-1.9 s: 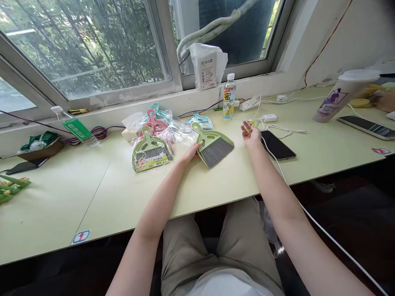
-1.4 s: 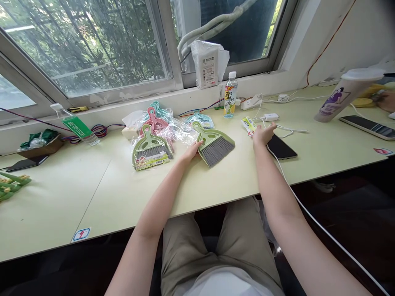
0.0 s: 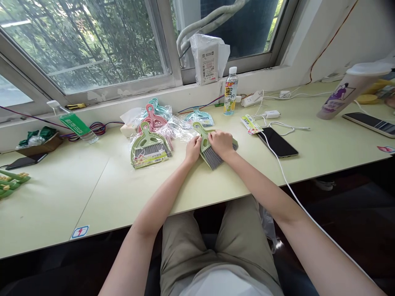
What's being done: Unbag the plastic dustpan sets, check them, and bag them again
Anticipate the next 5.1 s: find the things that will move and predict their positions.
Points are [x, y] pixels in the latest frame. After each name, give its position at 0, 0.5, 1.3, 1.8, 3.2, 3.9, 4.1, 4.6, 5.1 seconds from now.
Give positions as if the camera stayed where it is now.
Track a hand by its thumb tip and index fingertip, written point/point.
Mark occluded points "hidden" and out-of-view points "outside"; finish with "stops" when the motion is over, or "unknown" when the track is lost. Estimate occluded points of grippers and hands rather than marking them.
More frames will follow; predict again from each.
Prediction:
green plastic dustpan: [214, 146] [210, 148] [204, 146] [204, 146] [216, 154] [220, 157] [220, 157] [214, 143] [210, 140]
green hand brush with grey bristles: [210, 146] [230, 132] [239, 145] [237, 141] [216, 154] [219, 157] [220, 157] [213, 145] [210, 141]
clear plastic bag: [181, 128] [181, 128] [178, 122] [178, 123] [183, 129] [187, 138] [186, 139] [180, 135] [180, 135]
left hand: [201, 137]/[203, 143] [196, 139]/[199, 142] [183, 136]/[187, 138] [187, 140]/[189, 142] [189, 143]/[186, 136] [199, 147]/[205, 147] [200, 148]/[206, 147] [206, 136]/[206, 131] [202, 140]/[201, 136]
right hand: [210, 134]/[212, 138] [228, 119]/[224, 127] [238, 129]/[240, 132] [233, 132]/[237, 130] [208, 147]/[212, 145] [209, 148]/[215, 148] [210, 150]/[216, 149] [209, 134]/[213, 137] [247, 132]/[250, 129]

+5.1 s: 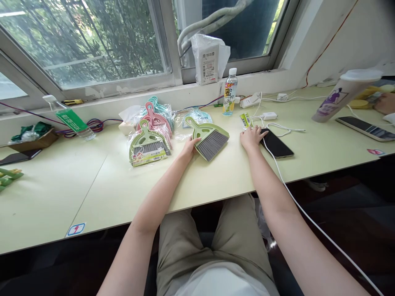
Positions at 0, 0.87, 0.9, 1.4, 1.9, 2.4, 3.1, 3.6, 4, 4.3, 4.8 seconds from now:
green plastic dustpan: [209, 139] [199, 137] [200, 135] [199, 134] [201, 132] [199, 133] [205, 125] [213, 121] [213, 122] [210, 123] [211, 128]
green hand brush with grey bristles: [209, 141] [199, 138] [199, 136] [198, 133] [199, 132] [198, 132] [204, 124] [211, 121] [211, 121] [208, 122] [209, 127]
yellow-green printed label card: [247, 122] [210, 128] [207, 130] [208, 140] [207, 138] [206, 137] [210, 128] [217, 125] [217, 125] [215, 126] [220, 129]
clear plastic bag: [183, 128] [183, 128] [183, 128] [183, 128] [183, 128] [183, 128] [182, 132] [182, 139] [184, 141] [181, 138] [177, 126]
left hand: [201, 139]/[200, 136] [199, 140]/[195, 134] [199, 140]/[196, 134] [203, 141]/[195, 133] [204, 143]/[196, 132] [201, 140]/[193, 131] [187, 130]/[182, 128] [204, 142]/[196, 136] [202, 148]/[201, 146] [190, 140]/[195, 140] [173, 129]/[177, 128]
right hand: [245, 132]/[248, 130] [208, 134]/[205, 135] [204, 136]/[202, 137] [210, 134]/[213, 124] [209, 135]/[214, 128] [210, 135]/[209, 132] [214, 131]/[214, 128] [221, 129]/[222, 124] [221, 129]/[221, 124] [220, 128]/[220, 123] [224, 132]/[221, 127]

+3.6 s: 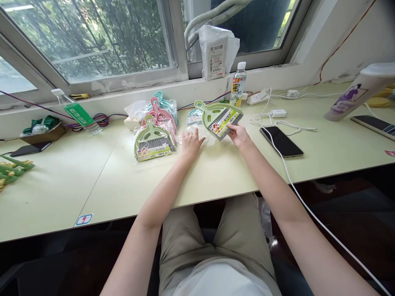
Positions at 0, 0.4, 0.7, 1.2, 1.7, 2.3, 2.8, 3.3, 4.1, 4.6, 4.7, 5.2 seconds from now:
green plastic dustpan: [219, 118] [219, 118] [216, 119] [217, 124] [219, 127] [210, 133] [214, 125] [217, 118] [213, 116] stops
green hand brush with grey bristles: [217, 117] [217, 118] [214, 118] [215, 123] [217, 126] [209, 132] [213, 124] [215, 117] [211, 115] stops
yellow-green printed label card: [223, 122] [224, 122] [222, 122] [227, 126] [228, 128] [218, 133] [220, 127] [222, 122] stops
clear plastic bag: [190, 133] [192, 136] [189, 133] [185, 120] [181, 111] [194, 119] [193, 115] [203, 106] [210, 107] [212, 106] [214, 105] [214, 109]
left hand: [209, 138]/[202, 133] [207, 144]/[206, 143] [195, 136]/[200, 136] [179, 124]/[183, 123] [173, 122]/[177, 122] [190, 129]/[194, 129] [193, 130]/[197, 130] [195, 126]/[191, 118] [206, 126]/[204, 123] [204, 124]/[202, 121] [210, 126]/[211, 124] [211, 128]/[210, 124]
right hand: [227, 125]/[228, 121] [227, 126]/[228, 121] [227, 125]/[227, 120] [230, 128]/[228, 124] [231, 129]/[229, 125] [221, 134]/[220, 130] [223, 129]/[223, 124] [223, 125]/[225, 122] [218, 124]/[221, 123] [217, 123]/[220, 121] [220, 121]/[223, 120] [218, 124]/[225, 116]

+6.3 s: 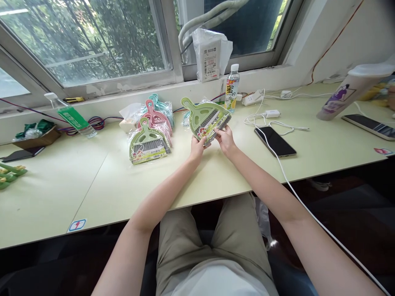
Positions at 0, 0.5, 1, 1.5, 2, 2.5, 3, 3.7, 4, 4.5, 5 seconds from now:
green plastic dustpan: [207, 120] [197, 122] [200, 128] [203, 127] [202, 128] [202, 125] [210, 123] [206, 122] [205, 124] [204, 125] [199, 123]
green hand brush with grey bristles: [206, 119] [197, 121] [199, 128] [202, 126] [202, 127] [202, 125] [210, 122] [206, 122] [205, 124] [204, 125] [199, 122]
yellow-green printed label card: [212, 128] [203, 127] [203, 133] [207, 133] [206, 134] [205, 133] [211, 129] [207, 130] [206, 133] [205, 134] [203, 130]
clear plastic bag: [207, 122] [200, 126] [201, 130] [204, 130] [204, 130] [203, 128] [210, 124] [206, 124] [205, 126] [204, 127] [200, 124]
left hand: [207, 136]/[203, 132] [196, 135]/[191, 130] [191, 137]/[192, 131] [199, 140]/[201, 136] [201, 141]/[201, 136] [200, 144]/[199, 135] [203, 137]/[194, 121] [194, 133]/[193, 127] [194, 135]/[191, 129] [197, 135]/[191, 129] [193, 134]/[188, 129]
right hand: [215, 130]/[219, 123] [226, 124]/[220, 125] [218, 126]/[217, 126] [220, 124]/[221, 125] [221, 124]/[220, 124] [219, 129]/[220, 121] [224, 130]/[224, 126] [220, 129]/[222, 123] [216, 130]/[220, 124] [214, 132]/[219, 124] [218, 124]/[216, 124]

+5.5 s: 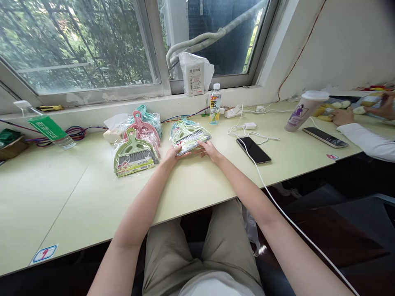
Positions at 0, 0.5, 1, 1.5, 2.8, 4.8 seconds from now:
green plastic dustpan: [189, 136] [223, 133] [231, 130] [226, 132] [234, 130] [234, 130]
green hand brush with grey bristles: [188, 136] [223, 133] [230, 130] [225, 131] [234, 129] [234, 129]
yellow-green printed label card: [192, 142] [226, 136] [234, 133] [226, 136] [236, 133] [236, 133]
clear plastic bag: [189, 138] [225, 134] [232, 131] [226, 132] [236, 131] [236, 131]
blue dustpan and brush set: [181, 124] [181, 124] [181, 124] [181, 124] [189, 143] [195, 139]
clear plastic bag: [180, 125] [180, 125] [180, 125] [180, 125] [190, 146] [184, 132]
yellow-green printed label card: hidden [185, 130] [185, 130] [185, 130] [190, 150] [201, 143]
left hand: [183, 145]/[181, 141] [172, 139]/[180, 140] [174, 140]/[182, 140] [176, 140]/[184, 141] [177, 144]/[175, 140] [174, 138]/[176, 136]
right hand: [197, 141]/[196, 143] [230, 135]/[230, 136] [237, 134]/[237, 133] [229, 127]/[230, 132] [203, 148]/[196, 141] [203, 139]/[206, 134]

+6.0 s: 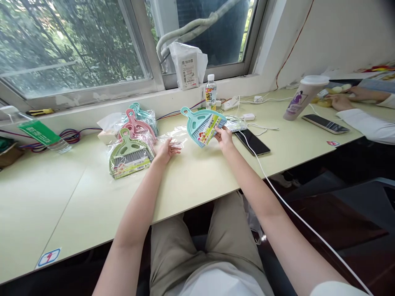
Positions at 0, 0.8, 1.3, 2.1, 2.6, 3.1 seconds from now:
blue dustpan and brush set: [204, 126] [202, 128] [204, 128] [182, 143] [174, 142] [166, 141]
clear plastic bag: [173, 138] [179, 133] [179, 126] [174, 123] stops
yellow-green printed label card: [209, 130] [207, 131] [209, 131] [194, 142] [202, 144] [193, 142]
left hand: [172, 138]/[176, 140] [188, 149]/[187, 143] [189, 143]/[192, 139] [167, 140]/[177, 139] unknown
right hand: [215, 128]/[217, 122] [213, 129]/[215, 123] [214, 129]/[216, 124] [198, 139]/[195, 137] [205, 138]/[203, 134] [197, 146]/[191, 148]

